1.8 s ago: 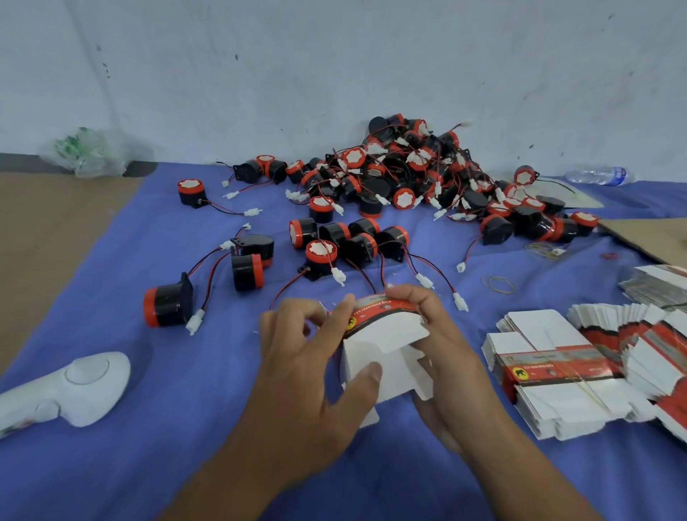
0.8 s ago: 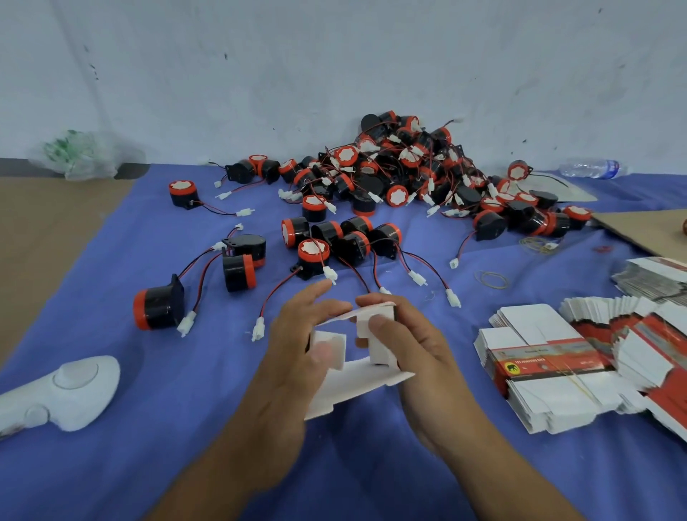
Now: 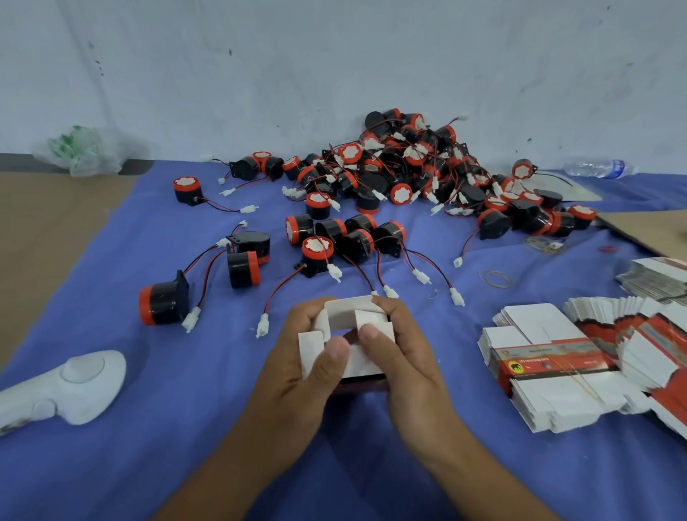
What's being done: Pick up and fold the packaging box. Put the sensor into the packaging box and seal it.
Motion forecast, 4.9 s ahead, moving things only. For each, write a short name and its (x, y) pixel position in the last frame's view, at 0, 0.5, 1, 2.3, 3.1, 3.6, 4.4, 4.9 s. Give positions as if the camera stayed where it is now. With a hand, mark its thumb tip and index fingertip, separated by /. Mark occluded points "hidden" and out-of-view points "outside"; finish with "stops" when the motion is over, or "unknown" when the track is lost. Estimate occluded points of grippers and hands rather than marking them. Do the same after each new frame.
red and white packaging box: (348, 344) (342, 348) (352, 343) (346, 355) (349, 331) (354, 327) (349, 332) (354, 346)
black and orange wired sensor: (317, 254) (317, 254) (317, 254) (317, 254) (317, 254) (317, 254) (314, 255) (322, 286)
left hand: (351, 331)/(355, 309) (326, 326)/(328, 307) (377, 377)/(330, 278) (375, 369)/(329, 286) (324, 333)/(326, 318) (354, 354)/(340, 309) (344, 357)/(325, 306) (352, 368)/(324, 326)
right hand: (358, 326)/(346, 317) (354, 319)/(345, 321) (355, 341)/(345, 308) (350, 340)/(328, 301) (355, 348)/(349, 332) (373, 338)/(362, 337) (320, 257)/(310, 241) (345, 311)/(328, 262)

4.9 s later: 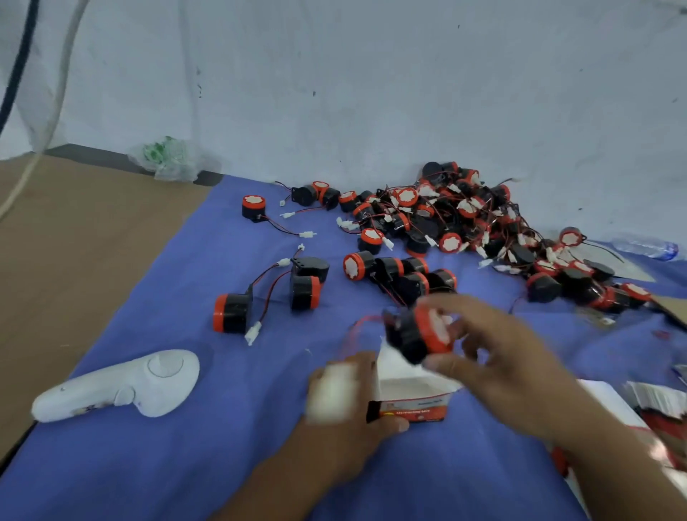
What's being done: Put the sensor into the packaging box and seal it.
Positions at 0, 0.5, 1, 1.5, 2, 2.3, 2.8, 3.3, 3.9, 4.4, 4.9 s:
red and white packaging box: (412, 391) (407, 377) (419, 373) (410, 380) (409, 350) (405, 358) (416, 358) (418, 379) (422, 390) (422, 400) (412, 388)
black and orange wired sensor: (416, 332) (411, 382) (427, 394) (419, 386) hidden hidden hidden (429, 383) hidden hidden hidden
left hand: (408, 413)/(383, 365) (411, 405)/(394, 359) (406, 389)/(413, 390) (395, 381)/(409, 377) (409, 398)/(395, 408) (399, 397)/(385, 356) (408, 396)/(405, 364) (392, 379)/(403, 377) (416, 416)/(419, 375) (406, 383)/(425, 361) (405, 406)/(400, 372)
right hand: (424, 358)/(413, 307) (425, 392)/(400, 382) (417, 407)/(404, 374) (418, 353)/(434, 330) (415, 374)/(391, 364) (399, 386)/(390, 403) (415, 403)/(411, 406) (451, 361)/(449, 356) (431, 398)/(414, 366) (428, 387)/(413, 365) (425, 394)/(405, 362)

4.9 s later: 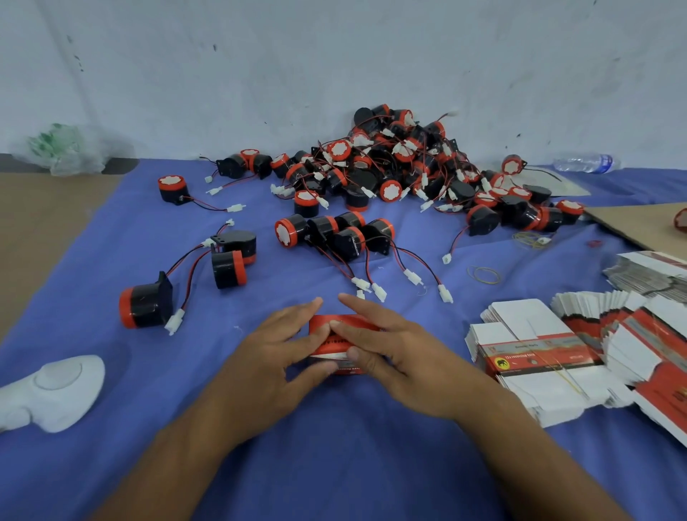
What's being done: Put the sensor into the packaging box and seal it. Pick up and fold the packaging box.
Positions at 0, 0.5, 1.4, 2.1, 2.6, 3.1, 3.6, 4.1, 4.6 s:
stack of flat box blanks: (540, 361) (540, 361) (540, 361) (540, 361) (500, 370) (455, 381) (426, 361) (419, 377) (415, 373)
left hand: (330, 363)/(328, 330) (319, 348)/(332, 331) (320, 328)/(324, 308) unknown
right hand: (352, 347)/(332, 319) (355, 342)/(342, 330) (339, 354)/(344, 321) unknown

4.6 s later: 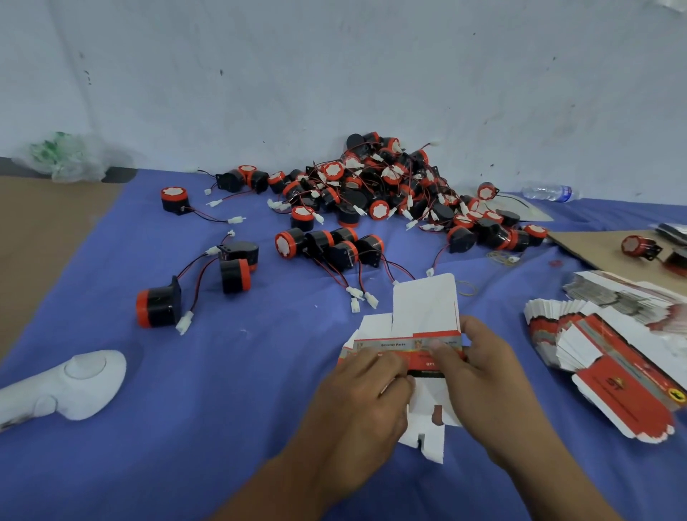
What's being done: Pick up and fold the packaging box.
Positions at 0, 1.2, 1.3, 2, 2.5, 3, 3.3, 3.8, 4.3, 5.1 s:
stack of flat box blanks: (408, 363) (422, 386) (411, 385) (373, 391) (435, 442) (442, 386) (492, 351) stops
red and white packaging box: hidden hidden hidden hidden hidden hidden hidden (539, 297) (345, 298) (346, 313)
left hand: (397, 385)/(401, 396) (352, 339)/(331, 368) (315, 327)/(320, 370) (225, 294)/(256, 339) (199, 289)/(238, 302) (322, 362)/(340, 370) (372, 399)/(381, 377) (371, 387)/(377, 360) (338, 339)/(350, 317) (335, 350)/(356, 303)
right hand: (436, 343)/(423, 334) (458, 383)/(455, 382) (435, 388)/(445, 381) (395, 378)/(392, 348) (454, 435)/(406, 388) (458, 366)/(441, 338) (516, 339)/(511, 325) (559, 291)/(558, 287) (344, 327)/(335, 289) (353, 336)/(347, 327)

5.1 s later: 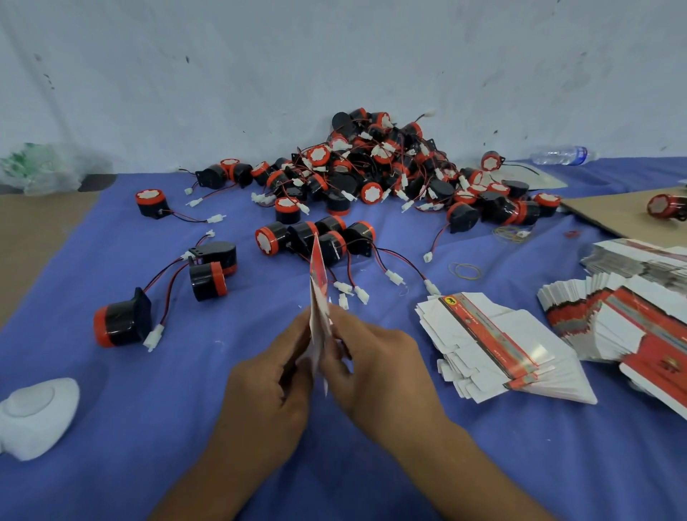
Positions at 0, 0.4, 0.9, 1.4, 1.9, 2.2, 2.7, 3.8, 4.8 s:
red and white packaging box: (319, 317) (331, 320) (312, 324) (329, 321) (325, 346) (326, 347) (318, 347) (344, 348) (320, 357)
left hand: (309, 361)/(327, 305) (298, 361)/(319, 275) (278, 340)/(286, 291) (323, 371)/(301, 293) (354, 382)/(330, 333) (319, 345)/(318, 312) (353, 381)/(304, 311) (346, 375)/(322, 347) (335, 397)/(301, 295)
right hand: (330, 342)/(322, 332) (362, 325)/(337, 322) (325, 389)/(328, 306) (325, 357)/(347, 302) (336, 326)/(323, 321) (339, 308)/(309, 297) (335, 343)/(310, 311) (415, 285)/(395, 302) (312, 367)/(317, 290)

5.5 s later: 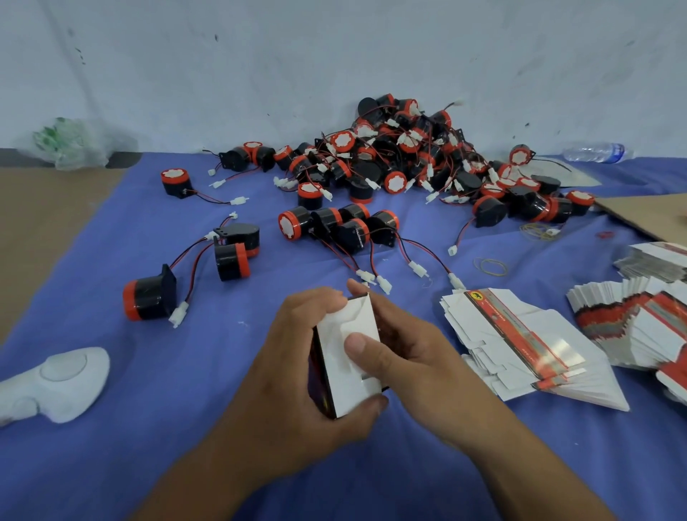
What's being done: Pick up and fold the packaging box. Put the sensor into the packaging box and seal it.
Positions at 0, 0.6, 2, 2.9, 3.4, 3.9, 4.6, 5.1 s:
red and white packaging box: (347, 354) (346, 348) (339, 346) (349, 347) (358, 321) (334, 321) (339, 316) (310, 315)
left hand: (380, 397)/(346, 298) (377, 377)/(332, 293) (385, 367)/(323, 292) (385, 383)/(345, 283) (379, 367)/(349, 284) (321, 327)/(323, 308) (344, 346)/(318, 369) (269, 314)/(247, 303)
right hand: (347, 343)/(343, 283) (335, 365)/(342, 290) (351, 330)/(347, 280) (362, 331)/(351, 280) (357, 329)/(368, 275) (326, 364)/(327, 313) (369, 321)/(368, 348) (305, 150)/(290, 164)

